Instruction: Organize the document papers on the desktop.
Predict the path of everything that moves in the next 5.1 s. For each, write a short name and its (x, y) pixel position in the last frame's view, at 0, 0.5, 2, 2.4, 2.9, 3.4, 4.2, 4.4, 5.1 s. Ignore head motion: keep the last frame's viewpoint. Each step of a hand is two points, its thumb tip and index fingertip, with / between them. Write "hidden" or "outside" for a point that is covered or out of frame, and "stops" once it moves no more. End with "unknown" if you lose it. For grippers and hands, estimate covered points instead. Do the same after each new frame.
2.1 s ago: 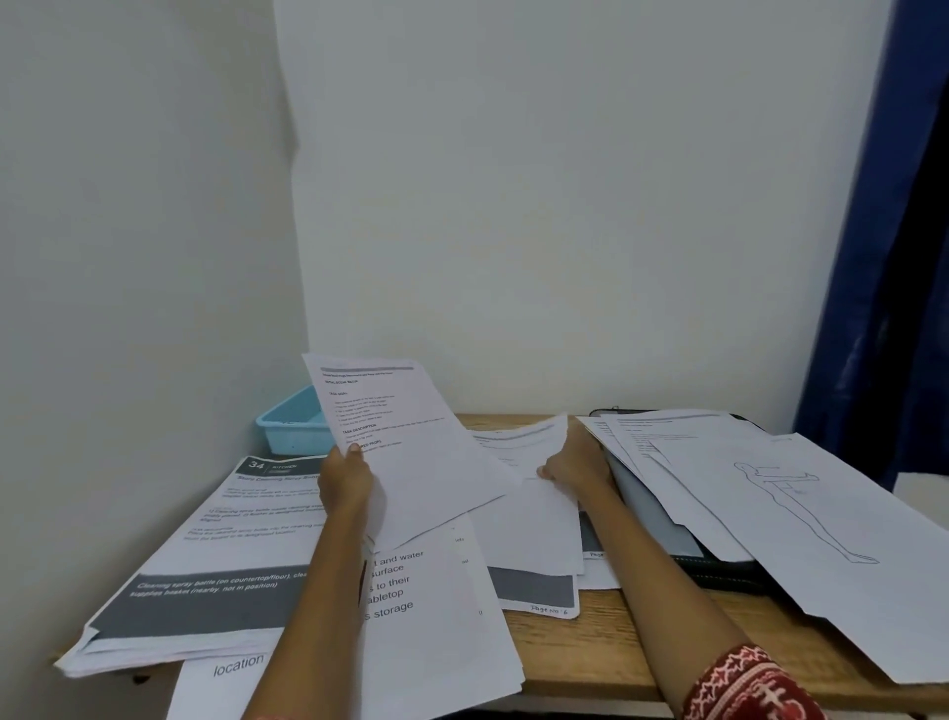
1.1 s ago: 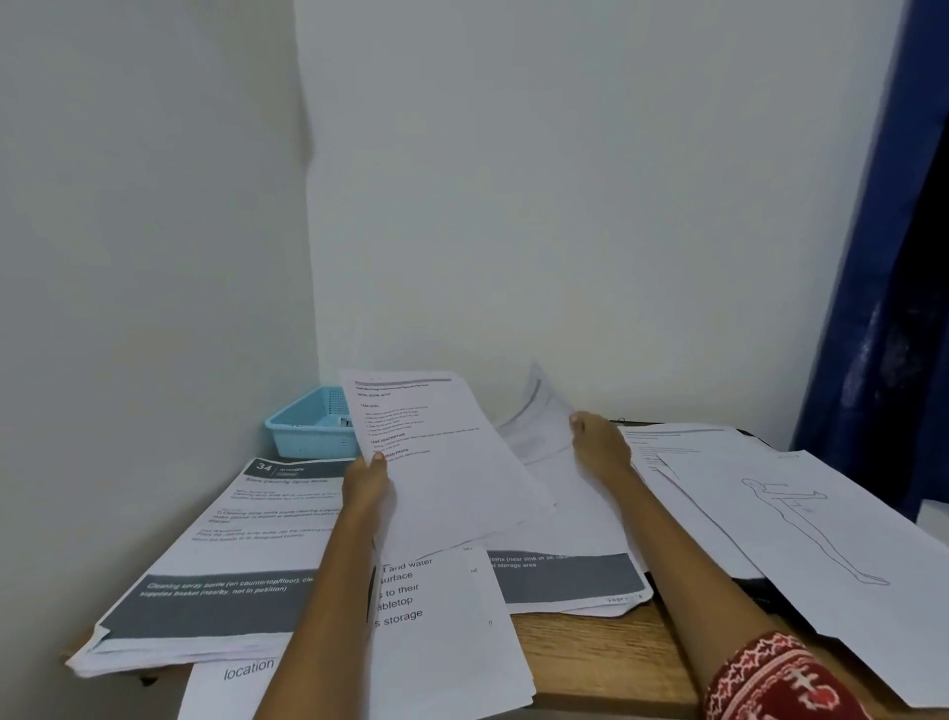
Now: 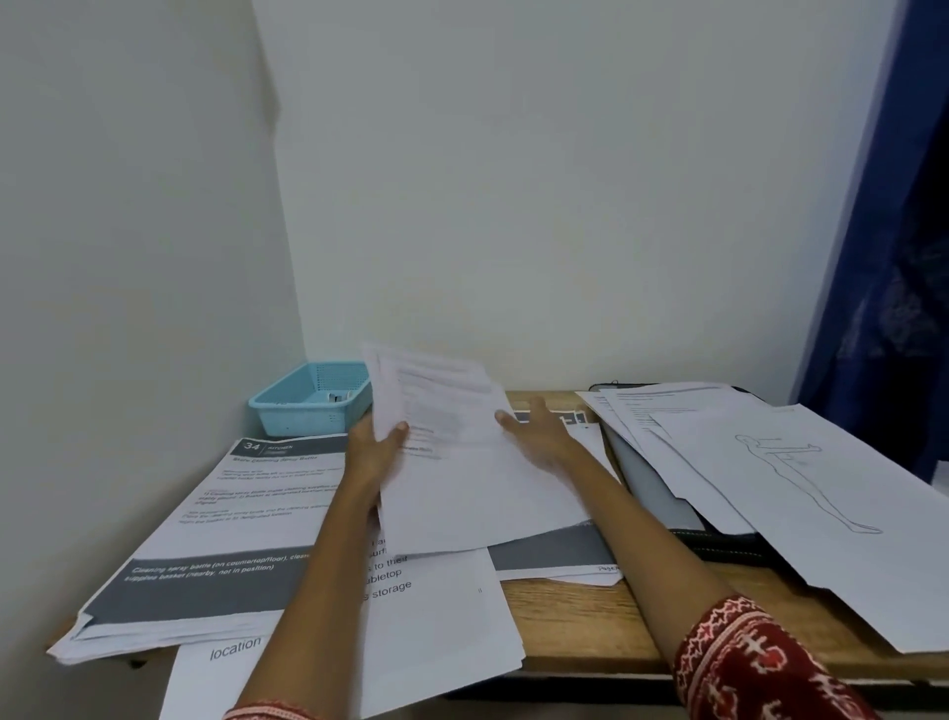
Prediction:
bunch of printed text sheets: (452, 463) (457, 323) (596, 415) (674, 407) (684, 433) (669, 422) (669, 422) (669, 422) hidden
printed text sheet: (467, 453) (474, 325) (580, 411) (655, 403) (668, 430) hidden hidden hidden hidden
human figure drawing sheets: (813, 497) (813, 497) (888, 490) outside (834, 470) (816, 492) stops
gray-banded sheet numbered 1623: (560, 537) (560, 537) (560, 537) (560, 537) (560, 537) (560, 537) (524, 485) (527, 474) (580, 427)
gray-banded sheet numbered 2846: hidden hidden hidden (514, 424) (514, 424) (514, 424) (494, 412) (487, 404) (520, 488)
left hand: (402, 423)/(394, 416) (401, 305)/(390, 302) (513, 413)/(498, 403) (584, 404)/(563, 382) (653, 443)/(645, 434) (554, 424)/(551, 415) (460, 443)/(438, 424) stops
right hand: (497, 408)/(528, 396) (534, 317)/(545, 304) outside outside (890, 477)/(916, 474) (710, 397)/(727, 374) (554, 454)/(570, 427) (565, 427)/(580, 424) (647, 375)/(633, 382)

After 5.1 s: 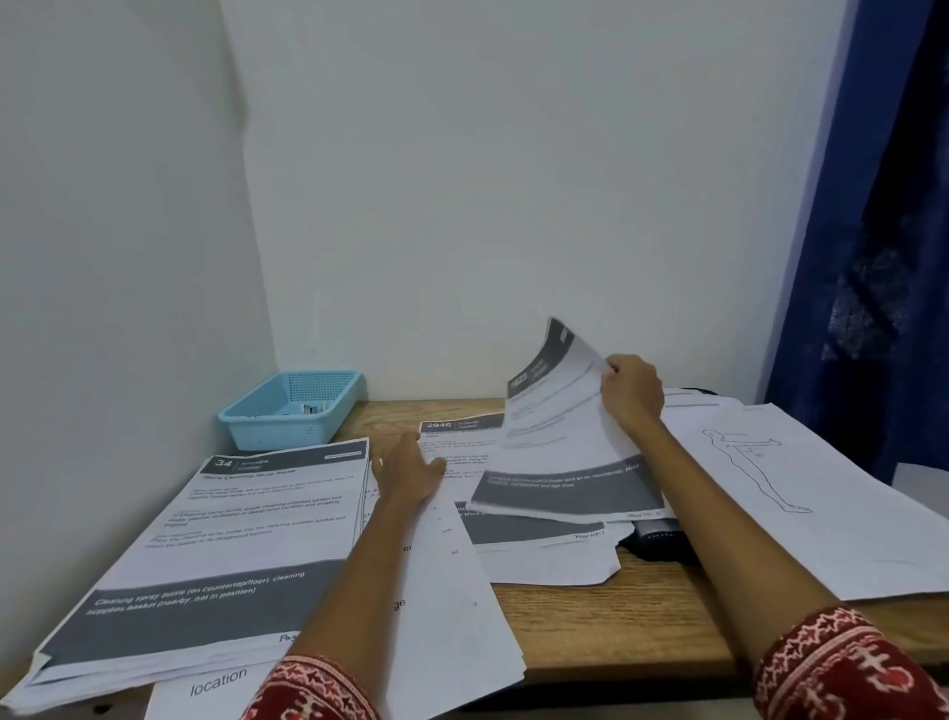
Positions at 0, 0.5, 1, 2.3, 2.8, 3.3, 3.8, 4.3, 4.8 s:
gray-banded sheet numbered 1623: (566, 434) (511, 369) (256, 538) (262, 538) (262, 538) hidden hidden hidden hidden
gray-banded sheet numbered 2846: (474, 468) (474, 468) (474, 468) (497, 329) (254, 554) (232, 552) stops
human figure drawing sheet: hidden hidden hidden (522, 501) (522, 501) (522, 501) (508, 501) (543, 447) (764, 464)
left hand: (441, 454)/(417, 434) (358, 378)/(373, 398) (214, 527)/(190, 523) (155, 526)/(146, 539) (100, 520)/(125, 549) (180, 589)/(140, 557) (364, 532)/(336, 512) (382, 523)/(380, 476) (583, 486)/(563, 466)
right hand: (626, 380)/(614, 388) (584, 341)/(582, 343) (353, 458)/(356, 435) (569, 329)/(565, 311) (371, 490)/(360, 469) (476, 472)/(493, 443) (539, 469)/(547, 434) (603, 418)/(611, 416) (824, 443)/(841, 420)

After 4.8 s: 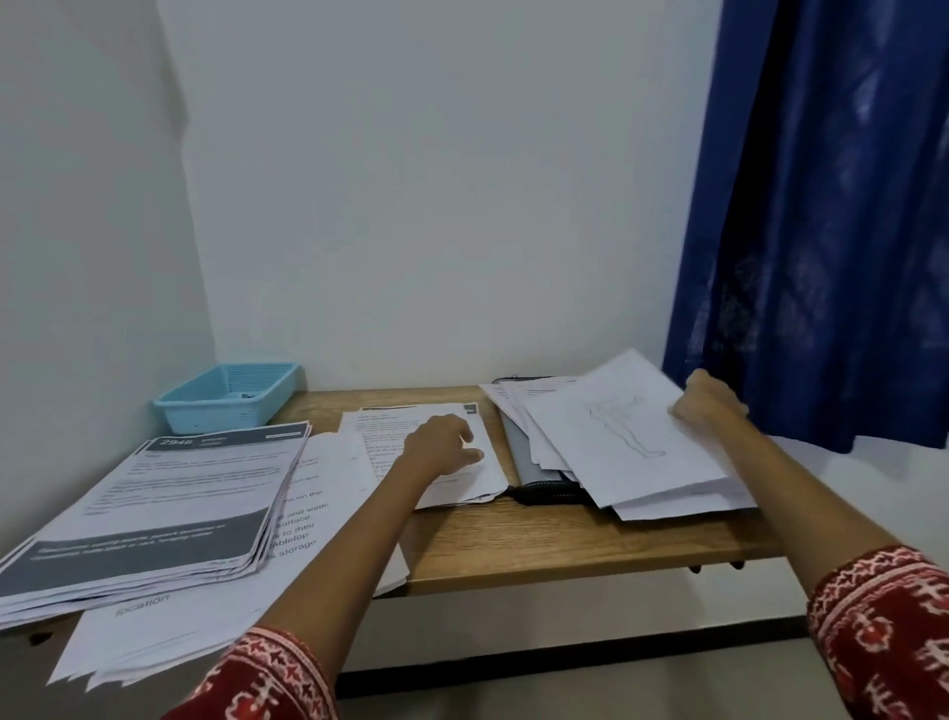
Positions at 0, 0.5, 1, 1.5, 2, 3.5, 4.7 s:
human figure drawing sheet: (626, 428) (628, 453) stops
large-print text sheet: (415, 450) (415, 450) (403, 451) (401, 449) (409, 435) (434, 377) (417, 428)
left hand: (482, 450)/(469, 436) (451, 459)/(439, 446) (381, 471)/(365, 447) (380, 449)/(369, 448) (383, 448)/(363, 439) (370, 452)/(365, 452) (290, 494)/(273, 462)
right hand: (677, 412)/(692, 393) (541, 376)/(548, 361) (435, 456)/(477, 414) (444, 446)/(463, 409) (472, 427)/(460, 427) (519, 362)/(505, 369) (488, 388)/(474, 388)

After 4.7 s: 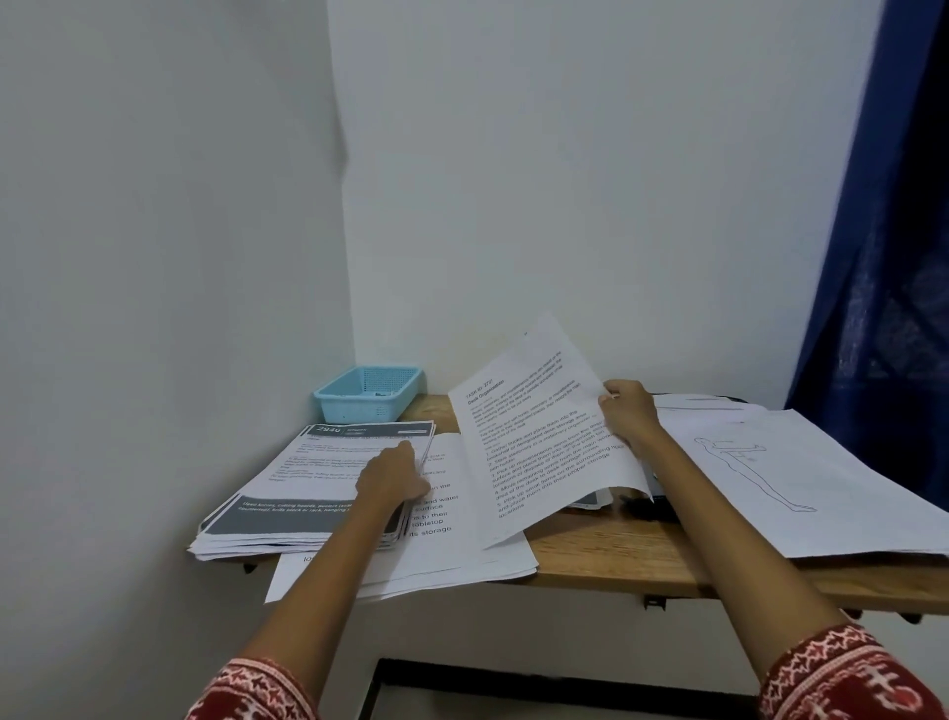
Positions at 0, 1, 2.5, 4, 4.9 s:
gray-banded sheet numbered 2846: (326, 475) (292, 478) (317, 478) (317, 478) hidden
large-print text sheet: (541, 430) (419, 508) (435, 524) stops
gray-banded sheet numbered 1492: (590, 499) (590, 499) (528, 425) (361, 485) (301, 487)
human figure drawing sheet: hidden hidden (469, 424) (469, 424) (534, 407)
left hand: (422, 481)/(408, 452) (401, 444)/(399, 437) (429, 454)/(424, 455) (363, 492)/(344, 471) (396, 478)/(414, 440)
right hand: (608, 398)/(592, 398) (476, 455)/(480, 444) (593, 427)/(583, 423) (394, 482)/(414, 458) (591, 407)/(584, 396)

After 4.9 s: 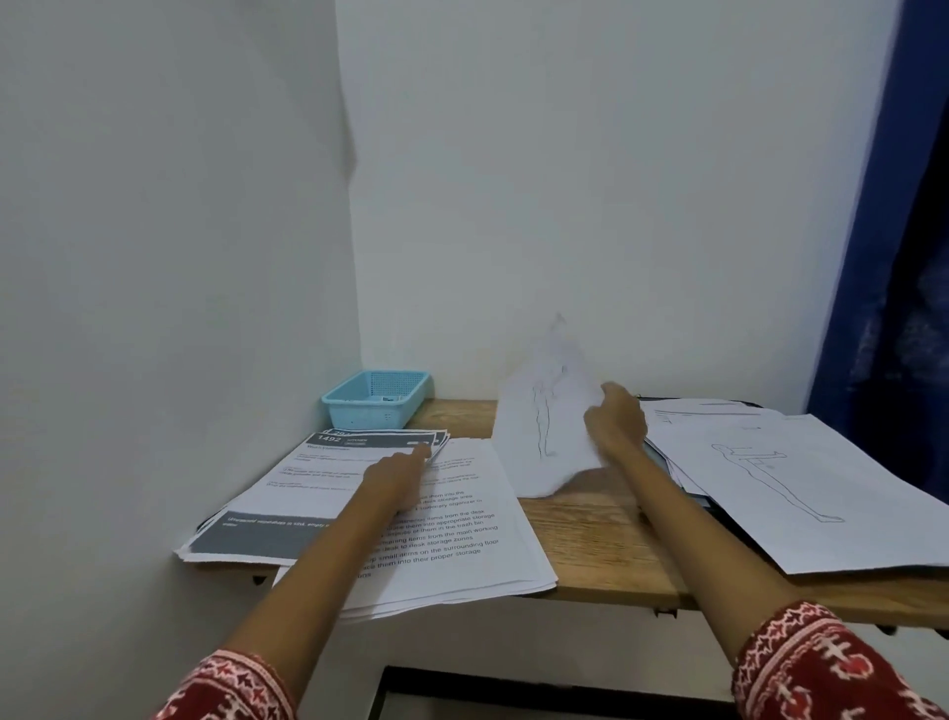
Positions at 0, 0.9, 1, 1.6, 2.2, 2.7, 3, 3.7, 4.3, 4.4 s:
human figure drawing sheet: (793, 487) (793, 487) (793, 487) (793, 487) (792, 491) (840, 485) stops
gray-banded sheet numbered 1492: (311, 494) (273, 496) (278, 495) (318, 495) (318, 495) (318, 495) (318, 495) (297, 484) (263, 496) (267, 494)
human figure drawing sheet: (549, 413) (425, 504) (413, 508) (477, 503) (477, 503) (477, 503) (477, 503) (448, 500) (549, 415) (589, 390)
left hand: (408, 485)/(426, 446) (372, 449)/(387, 434) (376, 450)/(392, 435) (479, 470)/(485, 462) (686, 456)/(666, 442) (697, 459)/(676, 447) (657, 437)/(651, 436) (402, 472)/(396, 457) (380, 447)/(374, 432) (397, 452)/(391, 432)
right hand: (606, 412)/(599, 402) (492, 468)/(487, 442) (478, 487)/(481, 449) (577, 432)/(586, 428) (794, 466)/(854, 460) (852, 472)/(889, 465) (806, 435)/(858, 412) (478, 490)/(500, 475) (623, 391)/(614, 391) (670, 368)/(660, 365)

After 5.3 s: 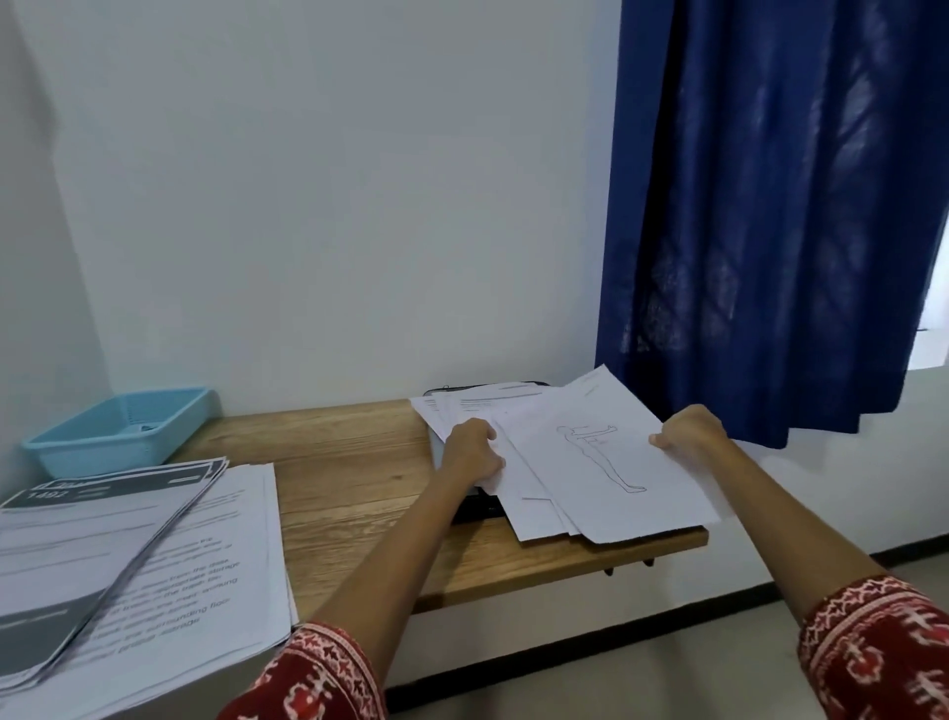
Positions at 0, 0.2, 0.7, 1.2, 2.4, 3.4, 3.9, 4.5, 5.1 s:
human figure drawing sheets: hidden hidden (586, 512) (588, 440) (423, 416) (419, 487) (430, 540) hidden hidden
human figure drawing sheet: (608, 457) (617, 435) (619, 390) (430, 457) (373, 550) (316, 559) (328, 556) hidden hidden
human figure drawing sheet: hidden hidden hidden (571, 501) (571, 501) (557, 373) (401, 427) (304, 347) (274, 367)
left hand: (501, 451)/(489, 428) (503, 456)/(485, 435) (507, 419)/(490, 442) (363, 444)/(355, 439) (305, 420)/(295, 447) (330, 481)/(332, 471) (311, 414)/(320, 451) (297, 320)/(266, 304) (249, 351)/(242, 360)
right hand: (651, 441)/(676, 441) (684, 434)/(687, 434) (688, 403)/(692, 398) (605, 427)/(631, 428) (484, 387)/(487, 381) (625, 318)/(610, 315) (483, 385)/(490, 384) (401, 318)/(411, 313) (371, 347)/(389, 332)

